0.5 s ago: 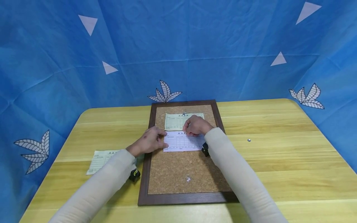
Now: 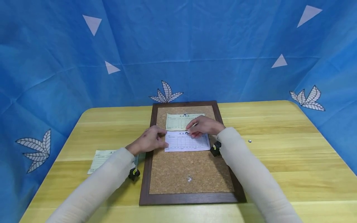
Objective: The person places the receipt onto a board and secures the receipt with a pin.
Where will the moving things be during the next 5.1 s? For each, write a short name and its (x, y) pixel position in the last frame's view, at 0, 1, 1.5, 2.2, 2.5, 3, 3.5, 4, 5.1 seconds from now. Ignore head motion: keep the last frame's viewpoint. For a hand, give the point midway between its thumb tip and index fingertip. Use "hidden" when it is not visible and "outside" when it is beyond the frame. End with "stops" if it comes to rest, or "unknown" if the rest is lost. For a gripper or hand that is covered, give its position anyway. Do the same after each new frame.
left hand: (169, 139) (158, 139) (152, 141) (144, 144) (139, 146) (131, 149) (122, 150) (114, 151) (104, 151)
right hand: (189, 130) (204, 130) (210, 134) (216, 140) (220, 142) (225, 148) (228, 151) stops

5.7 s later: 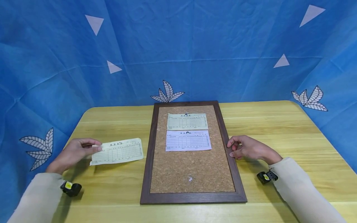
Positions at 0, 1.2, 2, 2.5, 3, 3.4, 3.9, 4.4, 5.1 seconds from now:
pale green receipt: (117, 152) (127, 149) (135, 150) (140, 150) (145, 148) (149, 148) (157, 149) (161, 150) (169, 151)
left hand: (105, 146) (112, 142) (120, 142) (127, 142) (130, 141) (135, 140) (142, 141) (146, 142) (153, 142)
right hand: (229, 152) (229, 151) (221, 144) (217, 142) (212, 141) (209, 141) (206, 142) (200, 144) (195, 145)

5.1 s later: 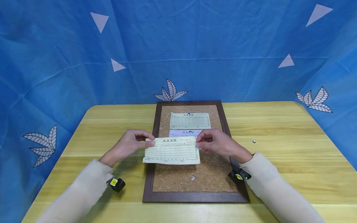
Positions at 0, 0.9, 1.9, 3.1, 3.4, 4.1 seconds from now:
pale green receipt: (172, 151) (182, 150) (189, 152) (191, 156) (191, 157) (191, 160)
left hand: (156, 141) (163, 141) (170, 144) (173, 150) (173, 150) (173, 153)
right hand: (198, 145) (205, 144) (213, 147) (213, 151) (213, 152) (214, 154)

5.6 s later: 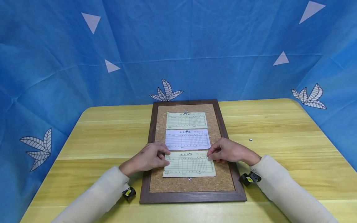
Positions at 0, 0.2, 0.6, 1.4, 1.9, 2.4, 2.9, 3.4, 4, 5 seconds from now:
right hand: (210, 158) (210, 158) (209, 158) (209, 158) (210, 158) (210, 158) (210, 158) (211, 158) (212, 158) (224, 148)

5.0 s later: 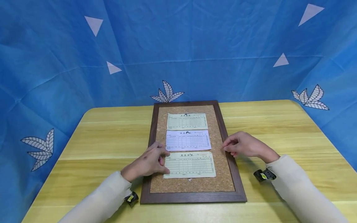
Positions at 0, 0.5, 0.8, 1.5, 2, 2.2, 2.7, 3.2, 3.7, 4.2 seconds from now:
right hand: (225, 149) (233, 143) (235, 141) (243, 137) (247, 134) (248, 135) (251, 137) (251, 140) stops

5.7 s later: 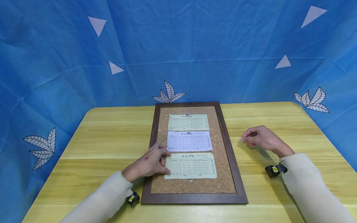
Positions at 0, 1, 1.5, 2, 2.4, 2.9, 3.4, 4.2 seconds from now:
silver thumbtack: (243, 139) (230, 139) (228, 142) (226, 143) (222, 144) (216, 144) (210, 145) (199, 148)
right hand: (242, 140) (230, 138) (227, 139) (225, 141) (222, 142) (215, 142) (211, 145) (201, 148)

